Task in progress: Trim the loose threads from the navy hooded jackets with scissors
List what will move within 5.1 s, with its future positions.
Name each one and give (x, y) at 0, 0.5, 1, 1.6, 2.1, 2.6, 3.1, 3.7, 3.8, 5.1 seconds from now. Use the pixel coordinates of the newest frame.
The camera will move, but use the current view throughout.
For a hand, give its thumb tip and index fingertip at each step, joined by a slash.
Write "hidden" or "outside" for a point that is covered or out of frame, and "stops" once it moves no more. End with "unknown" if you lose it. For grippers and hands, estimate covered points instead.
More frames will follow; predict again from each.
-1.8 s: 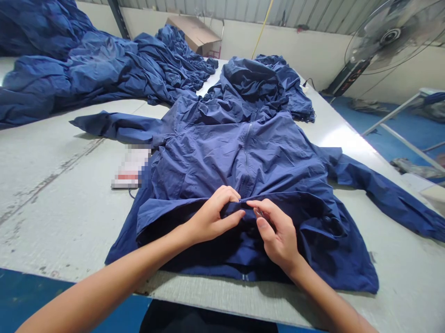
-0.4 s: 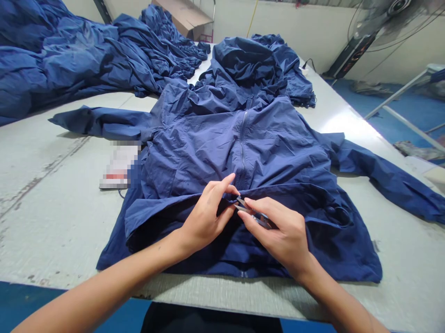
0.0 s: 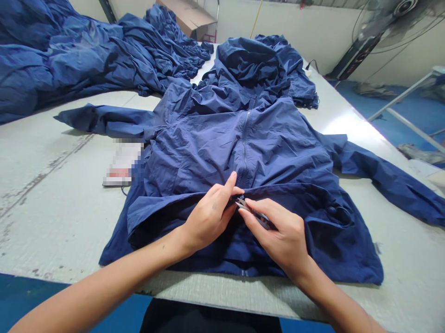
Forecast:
small thread snips: (254, 213) (257, 212) (257, 212) (266, 211) (251, 220) stops
left hand: (236, 203)/(240, 173) (239, 203)/(235, 173) (243, 207)/(241, 206) (238, 206)/(233, 214) stops
right hand: (244, 212)/(241, 205) (247, 212)/(245, 204) (244, 212)/(243, 197) (251, 209)/(255, 195) (240, 221)/(240, 207) (239, 220)/(238, 208) (239, 220)/(238, 209) stops

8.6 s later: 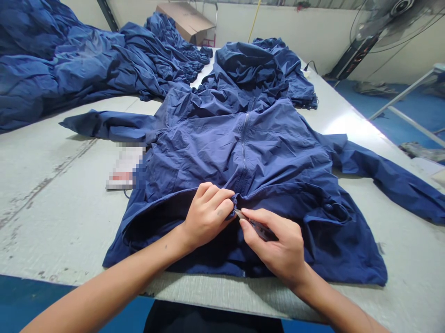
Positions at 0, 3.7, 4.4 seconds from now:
navy hooded jacket: (243, 150) (245, 164) (244, 164)
small thread snips: (254, 224) (411, 301) (412, 299)
left hand: (237, 207)/(232, 212) (158, 279)/(177, 272) (214, 293)/(227, 283)
right hand: (243, 219)/(240, 215) (397, 286)/(397, 279) (382, 273)/(383, 265)

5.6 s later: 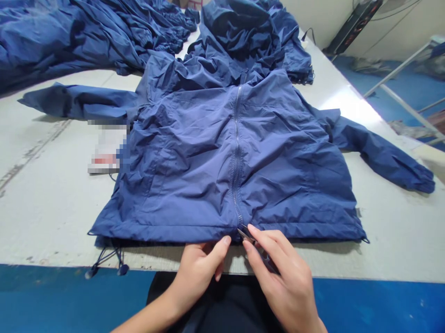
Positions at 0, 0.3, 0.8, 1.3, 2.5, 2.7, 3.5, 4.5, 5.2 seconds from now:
small thread snips: (257, 248) (257, 251) (257, 251) (257, 249) (256, 262) (255, 262) (250, 252) hidden (295, 155)
left hand: (233, 237)/(220, 266) (227, 238)/(216, 270) (229, 239)/(218, 265) (229, 239)/(217, 263) (232, 241)/(232, 260) (233, 242)/(230, 261) (235, 246)/(241, 245) (239, 255)/(244, 256) (166, 189)/(171, 171)
right hand: (251, 247)/(247, 229) (250, 250)/(248, 233) (252, 251)/(249, 234) (249, 247)/(247, 231) (251, 263)/(245, 243) (249, 262)/(246, 243) (249, 256)/(245, 242) unknown

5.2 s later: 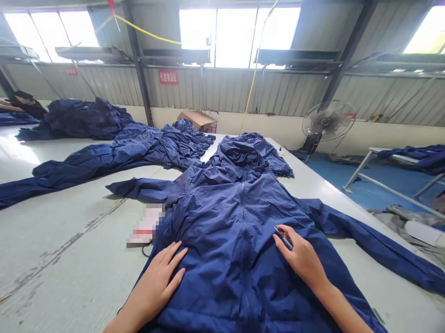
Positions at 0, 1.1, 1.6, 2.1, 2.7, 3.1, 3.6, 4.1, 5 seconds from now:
navy hooded jacket: (243, 227) (243, 227) (245, 214) (242, 220) (238, 234) (236, 232) (237, 232) (238, 230) (240, 229)
small thread snips: (284, 239) hidden hidden hidden (287, 240) (278, 240) (283, 235) (281, 240) (274, 241)
left hand: (181, 268)/(188, 249) (130, 204)/(128, 195) (109, 183)/(111, 185) (177, 138)/(180, 134) (233, 252)/(234, 256) (244, 259)/(245, 275) (245, 265)/(247, 275) (251, 263)/(253, 275) (246, 259)/(242, 264)

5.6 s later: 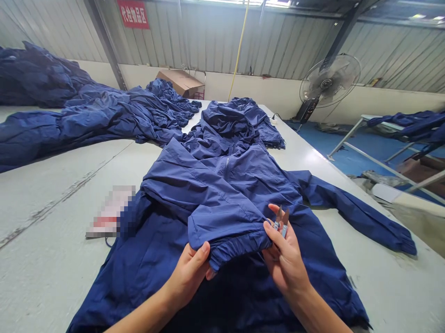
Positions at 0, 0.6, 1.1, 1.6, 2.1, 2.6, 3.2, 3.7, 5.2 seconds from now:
navy hooded jacket: (226, 201) (226, 199) (224, 196) (222, 196) (223, 188) (213, 171) (208, 176) (220, 178) (224, 176)
small thread snips: (281, 223) (276, 232) (255, 148) (260, 146) (276, 142) (275, 147) (274, 156) (243, 175) (245, 156)
left hand: (211, 242)/(211, 261) (188, 240)/(201, 266) (213, 140)/(215, 147) (207, 140)/(210, 152) (198, 131)/(208, 153) (179, 116)/(209, 128) (178, 112)/(205, 143) (211, 133)/(208, 159) (228, 155)/(231, 148)
right hand: (263, 220)/(267, 206) (252, 227)/(251, 227) (233, 143)/(242, 159) (239, 141)/(250, 160) (259, 136)/(264, 156) unknown

